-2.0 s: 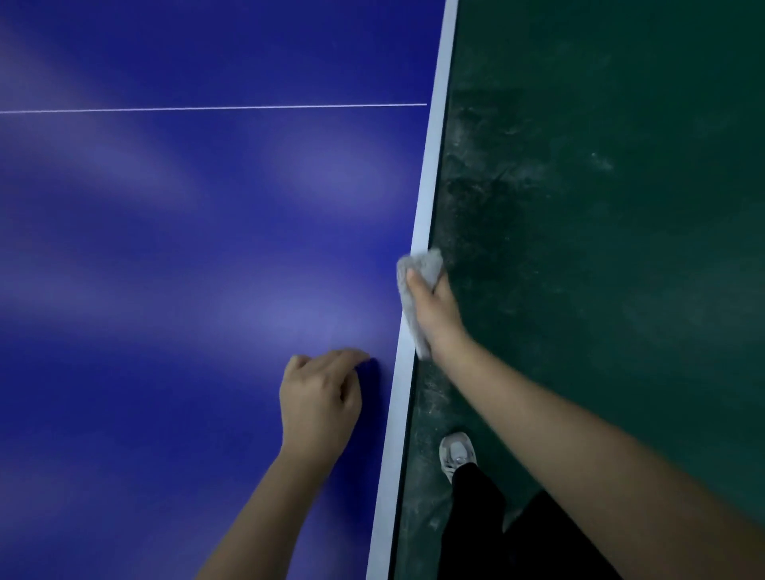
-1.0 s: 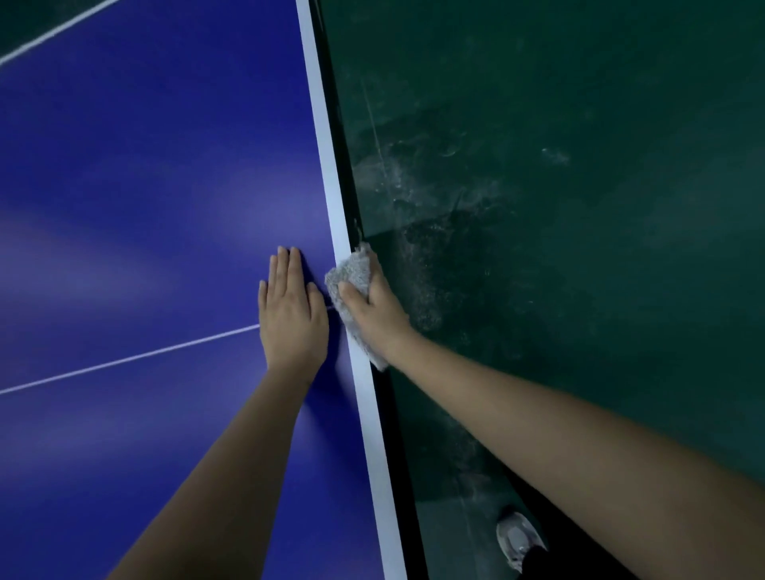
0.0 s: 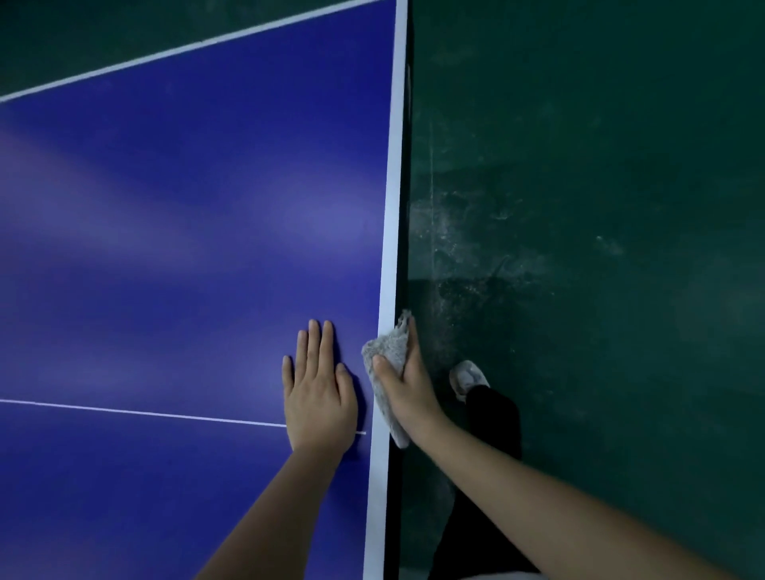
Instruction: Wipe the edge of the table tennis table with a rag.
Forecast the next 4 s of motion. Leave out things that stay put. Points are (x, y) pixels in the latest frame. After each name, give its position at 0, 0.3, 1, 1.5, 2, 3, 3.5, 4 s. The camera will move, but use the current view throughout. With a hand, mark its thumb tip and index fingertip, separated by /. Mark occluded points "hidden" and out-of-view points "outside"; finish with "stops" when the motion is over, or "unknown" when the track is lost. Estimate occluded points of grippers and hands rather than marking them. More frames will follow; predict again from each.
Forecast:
gray cleaning rag: (387, 365) (398, 235) (399, 141) (247, 226) (355, 250) (395, 90) (397, 134) (400, 12)
left hand: (335, 365)/(319, 323) (351, 289)/(328, 256) (366, 281)/(347, 251) (362, 277)/(353, 250) (258, 307)/(264, 292) (358, 91)/(356, 71) (336, 26)/(323, 16) (337, 30)/(324, 16)
right hand: (372, 353)/(406, 311) (385, 226)/(400, 208) (382, 128)/(389, 121) (225, 256)/(210, 217) (349, 289)/(322, 271) (387, 80)/(402, 75) (383, 122)/(418, 118) outside/(390, 10)

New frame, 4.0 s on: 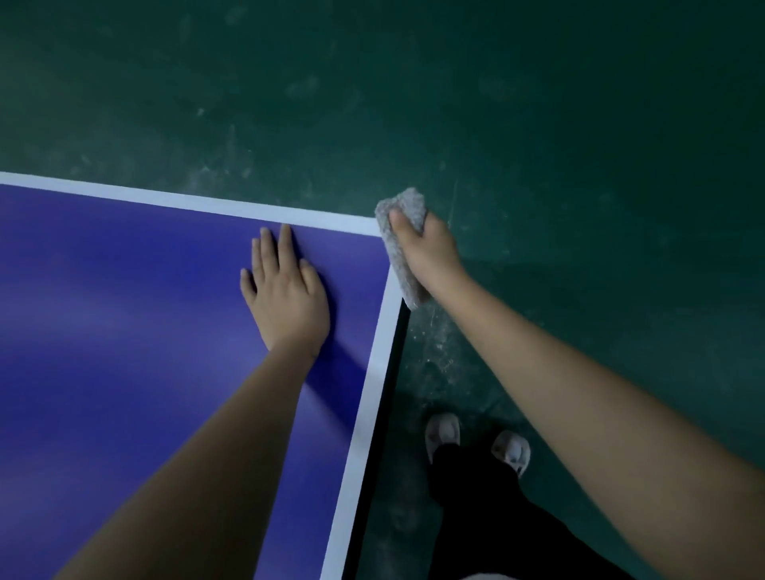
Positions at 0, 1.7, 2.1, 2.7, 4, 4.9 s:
gray cleaning rag: (403, 233) (209, 223) (220, 214) (31, 202) outside outside
left hand: (295, 261)/(278, 225) (195, 234)/(182, 229) (62, 220)/(32, 219) (58, 216)/(32, 220) (64, 203)/(24, 212) outside
right hand: (389, 209)/(390, 216) (176, 215)/(190, 205) (199, 226)/(209, 196) (3, 191)/(20, 190) outside outside

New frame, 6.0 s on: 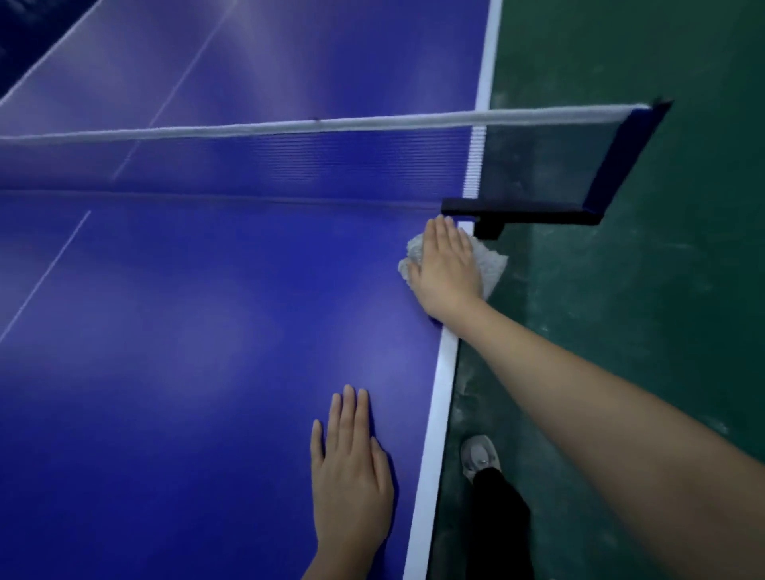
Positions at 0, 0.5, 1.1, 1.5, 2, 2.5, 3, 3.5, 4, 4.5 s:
gray cleaning rag: (452, 263) (321, 232) hidden hidden hidden (453, 301) (429, 514) (445, 376) (736, 326) outside
right hand: (410, 253)/(438, 214) (281, 244)/(288, 208) unknown

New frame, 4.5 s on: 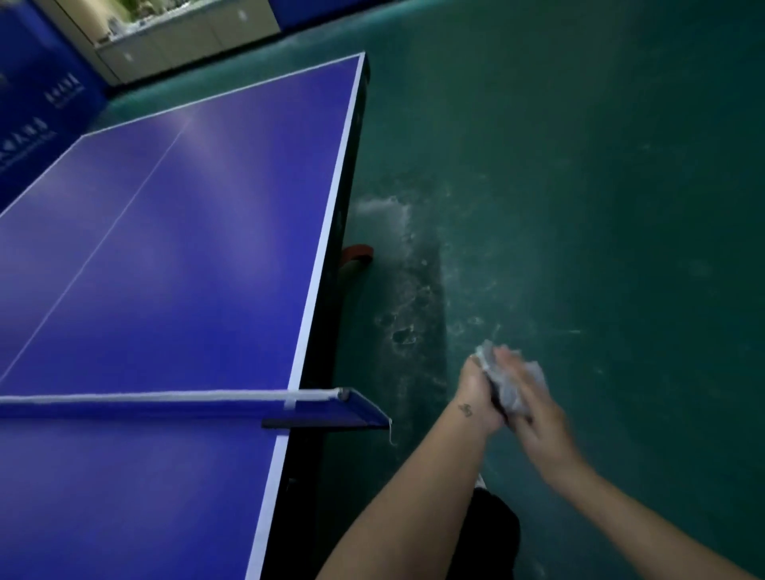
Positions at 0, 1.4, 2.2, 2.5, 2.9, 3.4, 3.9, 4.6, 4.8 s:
gray cleaning rag: (508, 380) (327, 219) (317, 284) (329, 217) (329, 224) (340, 164) (332, 193) (329, 163) (338, 140)
left hand: (488, 354)/(520, 363) (268, 307)/(263, 299) (258, 274)/(259, 272) (307, 232)/(307, 228) (301, 191)/(303, 185) (297, 190)/(294, 181) (297, 192)/(292, 184) stops
right hand: (506, 399)/(496, 351) (318, 218)/(342, 205) (301, 298)/(298, 275) (322, 211)/(343, 205) (317, 215)/(345, 212) (332, 155)/(351, 157) (317, 190)/(347, 180) (304, 171)/(329, 139) (323, 139)/(348, 124)

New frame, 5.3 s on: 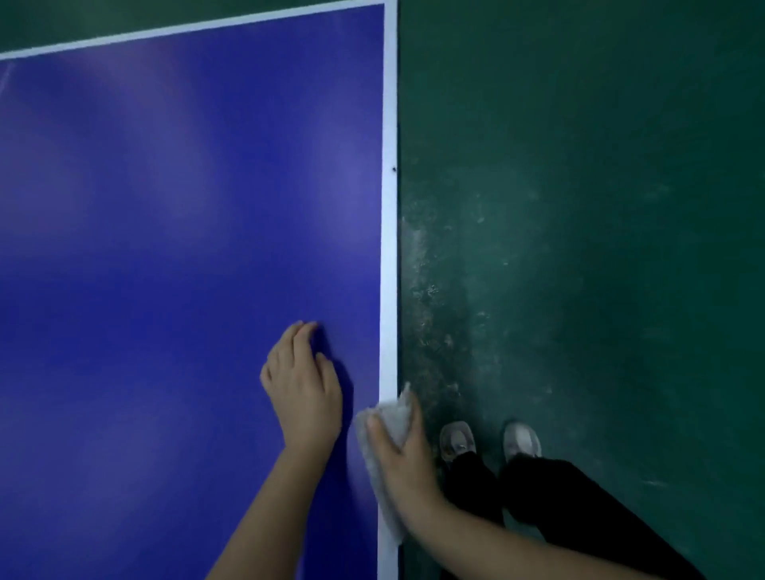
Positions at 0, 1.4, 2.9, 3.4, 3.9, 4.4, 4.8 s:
gray cleaning rag: (386, 445) (386, 79) (317, 29) (255, 34) (358, 16) (340, 6) (230, 53)
left hand: (311, 362)/(309, 331) (341, 122)/(329, 99) (344, 125)/(330, 103) (335, 112)/(325, 104) (269, 57)/(251, 68) (167, 50)/(141, 59) (174, 62)/(145, 65)
right hand: (363, 412)/(398, 376) (380, 46)/(386, 64) (291, 50)/(268, 27) (224, 14)/(245, 44) (327, 18)/(335, 29) outside/(316, 34) (204, 36)/(209, 55)

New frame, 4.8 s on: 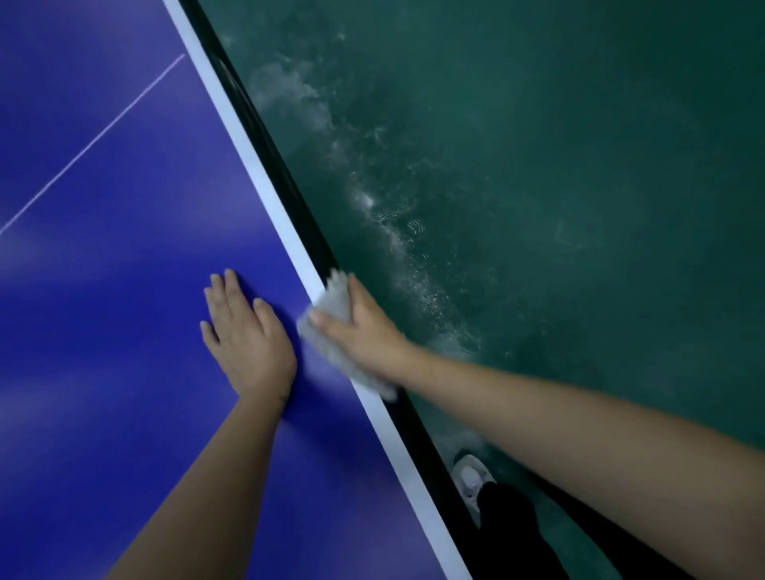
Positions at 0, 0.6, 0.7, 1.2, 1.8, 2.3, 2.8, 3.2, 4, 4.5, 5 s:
gray cleaning rag: (335, 331) (355, 370) (323, 301) (250, 149) (182, 29) (187, 33) outside outside outside outside outside
left hand: (250, 302)/(224, 272) (252, 304)/(224, 273) (252, 303)/(226, 273) (260, 305)/(226, 268) (162, 118)/(135, 98) (91, 55)/(67, 46) (93, 61)/(67, 49) (89, 60)/(66, 50) outside outside outside
right hand: (308, 310)/(342, 272) (327, 352)/(353, 292) (292, 284)/(314, 236) (213, 123)/(242, 127) (149, 2)/(175, 21) (154, 10)/(197, 10) outside (157, 16)/(131, 5) outside outside outside

